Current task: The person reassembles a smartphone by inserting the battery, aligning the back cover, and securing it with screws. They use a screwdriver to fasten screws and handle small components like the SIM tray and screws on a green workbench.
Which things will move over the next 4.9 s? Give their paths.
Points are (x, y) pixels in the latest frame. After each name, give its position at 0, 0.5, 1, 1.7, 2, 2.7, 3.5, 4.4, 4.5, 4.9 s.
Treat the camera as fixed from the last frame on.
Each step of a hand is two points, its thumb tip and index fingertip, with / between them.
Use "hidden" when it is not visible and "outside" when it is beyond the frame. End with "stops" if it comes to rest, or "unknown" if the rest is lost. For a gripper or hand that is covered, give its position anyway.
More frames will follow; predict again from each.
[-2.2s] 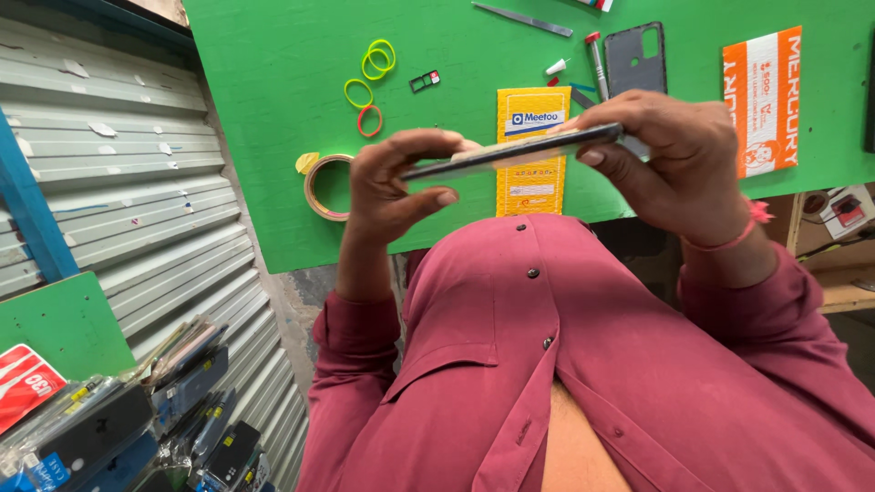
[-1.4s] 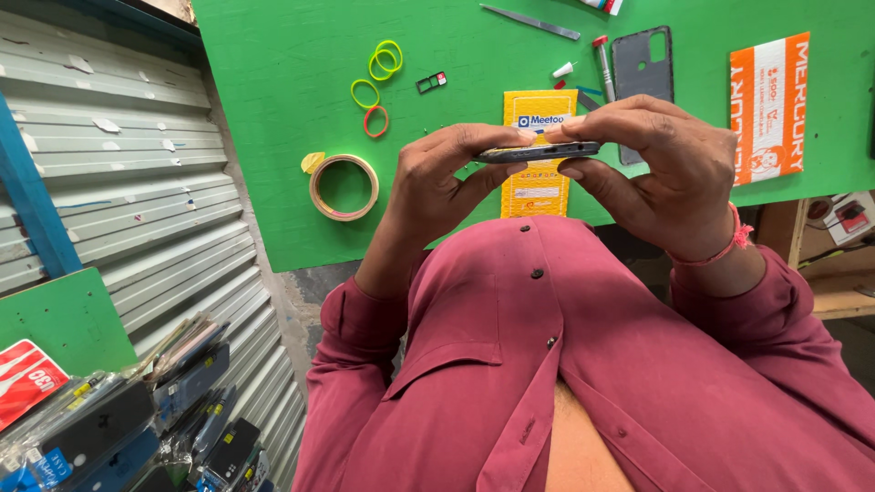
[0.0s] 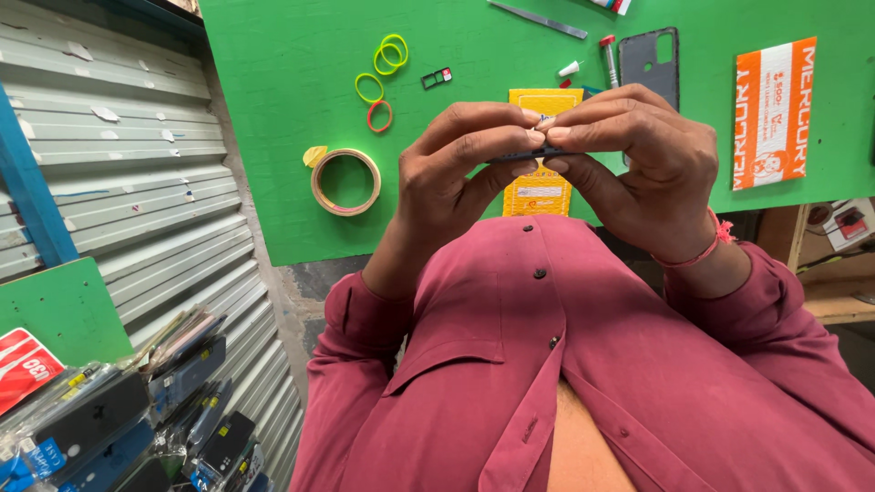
black smartphone without back cover: (536, 150) (535, 149) (539, 156) (517, 153) (520, 150) (529, 150) (520, 145) (521, 150) (517, 146) (579, 154)
left hand: (537, 160)/(534, 135) (530, 170)/(526, 140) (536, 180)/(537, 140) (527, 173)/(520, 119) (502, 163)/(493, 138) (505, 170)/(492, 148) (477, 170)/(455, 152) (453, 177)/(438, 145) (446, 194)/(429, 139) (559, 162)/(553, 153)
right hand: (544, 159)/(563, 134) (541, 162)/(562, 101) (539, 150)/(539, 126) (532, 150)/(539, 130) (531, 163)/(531, 122) (542, 171)/(554, 116) (569, 164)/(593, 98) (586, 147)/(584, 120) (583, 143)/(583, 121) (563, 157)/(568, 131)

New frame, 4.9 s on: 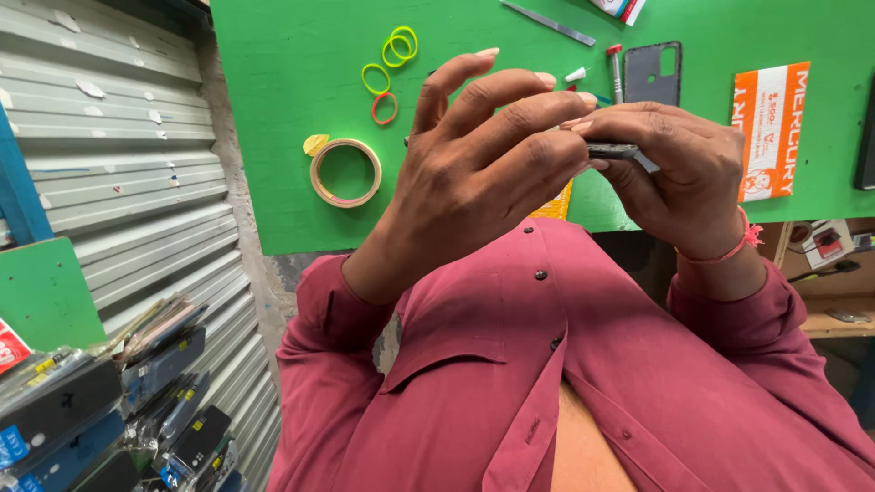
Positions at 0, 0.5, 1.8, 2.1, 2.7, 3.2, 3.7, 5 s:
black smartphone without back cover: (596, 149) (591, 142) (575, 132) (571, 133) (593, 130) (605, 136) (608, 138) (565, 167)
left hand: (576, 156)/(573, 145) (568, 147)/(568, 139) (563, 151)/(586, 131) (559, 155)/(590, 137) (567, 153)/(592, 133) (585, 149)/(590, 127) (571, 147)/(592, 126) (555, 207)/(568, 140)
right hand: (580, 151)/(586, 125) (590, 133)/(591, 111) (589, 142)/(600, 115) (587, 142)/(600, 115) (594, 139)/(604, 115) (588, 138)/(602, 111) (586, 140)/(600, 111) (605, 161)/(590, 137)

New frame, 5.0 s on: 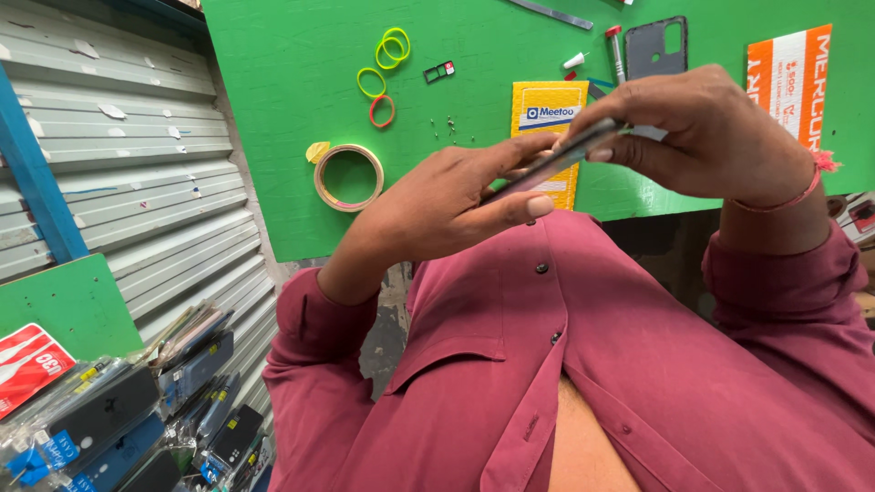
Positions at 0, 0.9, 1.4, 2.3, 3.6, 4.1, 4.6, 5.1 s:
black smartphone without back cover: (551, 163) (502, 112) (507, 110) (519, 108) (505, 103) (515, 109) (502, 109) (516, 122)
left hand: (541, 203)/(554, 135) (447, 108)/(507, 97) (448, 111)/(496, 93) (457, 106)/(510, 94) (448, 98)/(523, 86) (456, 115)/(521, 116) (449, 107)/(514, 84) (454, 123)/(538, 101)
right hand: (591, 153)/(575, 130) (530, 166)/(533, 109) (614, 117)/(589, 140) (570, 128)/(570, 86) (497, 176)/(572, 73) (493, 140)/(556, 30) (481, 172)/(551, 52) outside/(660, 48)

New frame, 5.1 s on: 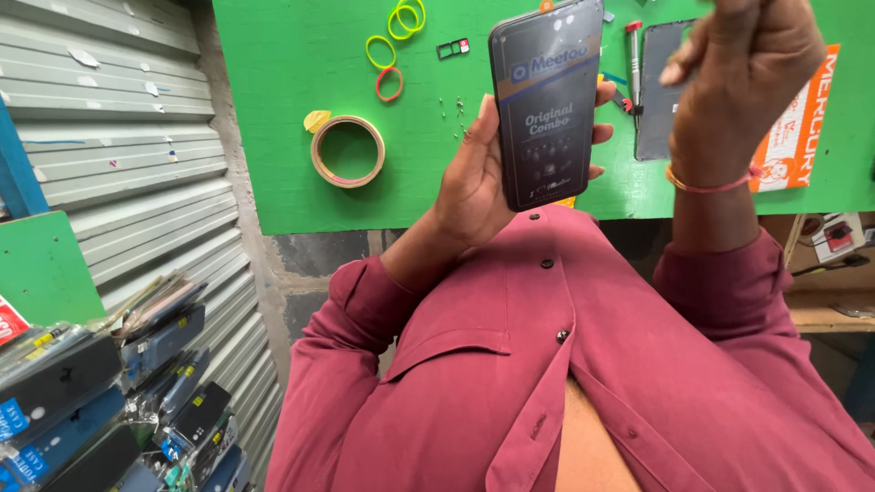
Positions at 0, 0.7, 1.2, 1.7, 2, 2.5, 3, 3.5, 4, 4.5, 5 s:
black smartphone without back cover: (547, 104) (557, 139) (562, 143) (561, 140) (559, 142) (520, 115) (515, 119) (574, 122) (566, 131) (571, 126) (479, 133)
left hand: (481, 97)/(571, 83) (501, 116)/(583, 109) (504, 115)/(589, 114) (502, 111)/(588, 110) (500, 112)/(588, 114) (462, 98)/(543, 70) (501, 128)/(484, 59) (542, 132)/(540, 75) (545, 140)/(548, 100) (532, 119)/(552, 89) (474, 149)/(485, 120)
right hand: outside/(702, 41) (631, 21)/(610, 57) (614, 39)/(619, 57) (624, 38)/(612, 50) outside/(672, 68) (626, 114)/(595, 158) (526, 196)/(538, 140) (591, 162)/(583, 123) (592, 168)/(575, 134) (597, 152)/(569, 135) (523, 118)/(507, 121)

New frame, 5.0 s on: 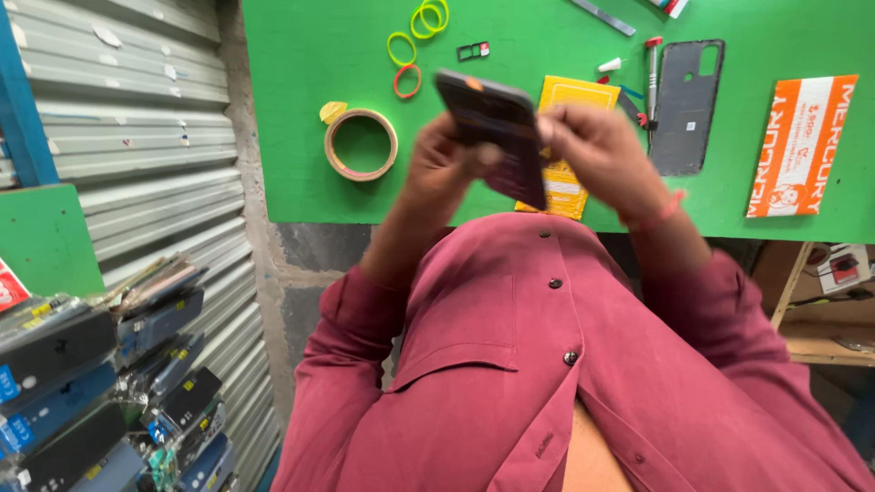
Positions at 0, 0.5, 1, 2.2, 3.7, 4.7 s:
black smartphone without back cover: (498, 137) (432, 153) (429, 147) (445, 139) (544, 158) (541, 165)
small black SIM tray: (473, 52) (461, 55) (465, 60) (501, 55) (578, 84) (548, 126)
left hand: (493, 151)/(505, 124) (427, 149)/(434, 129) (427, 142)/(428, 116) (433, 137)/(439, 116) (529, 158)/(534, 130) (531, 162)/(532, 138)
right hand: (541, 125)/(524, 127) (477, 58)/(476, 37) (486, 60)/(484, 45) (519, 71)/(509, 38) (582, 95)/(592, 59) (559, 125)/(567, 107)

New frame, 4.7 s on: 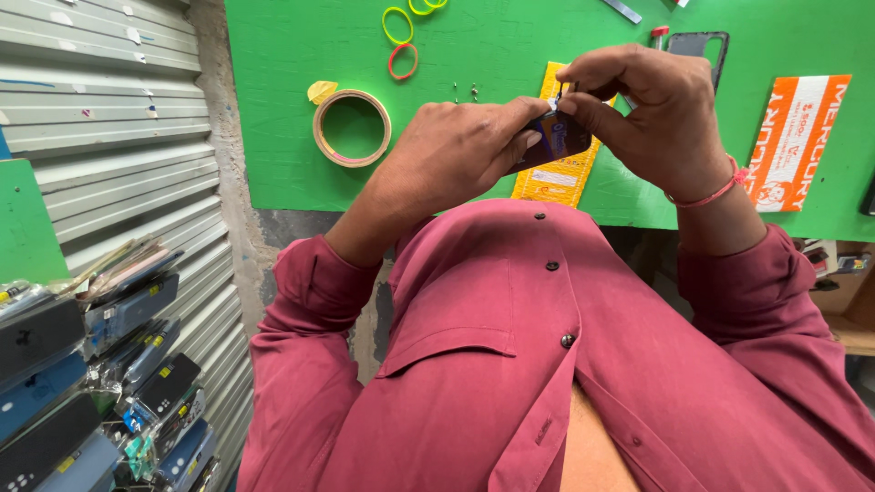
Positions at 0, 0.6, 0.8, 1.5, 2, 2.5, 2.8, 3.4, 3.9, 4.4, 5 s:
black smartphone without back cover: (544, 141) (539, 133) (540, 136) (542, 135) (546, 132) (578, 91) (602, 69) (553, 66) (592, 118) (602, 126) (572, 101)
left hand: (534, 138)/(535, 112) (530, 129)/(532, 103) (531, 129)/(533, 101) (530, 133)/(533, 105) (531, 138)/(537, 100) (552, 87)/(558, 46) (562, 99)/(534, 15) (524, 80)/(546, 61) (556, 96)/(576, 81) (536, 155)/(555, 110) (543, 155)/(541, 92)
right hand: (565, 98)/(575, 79) (559, 127)/(562, 90) (567, 122)/(560, 94) (565, 129)/(573, 93) (560, 139)/(582, 67) (566, 121)/(566, 95) (596, 100)/(611, 82) (552, 133)/(573, 86) (628, 92)/(617, 83) (631, 98)/(618, 98) (589, 71)/(600, 61)

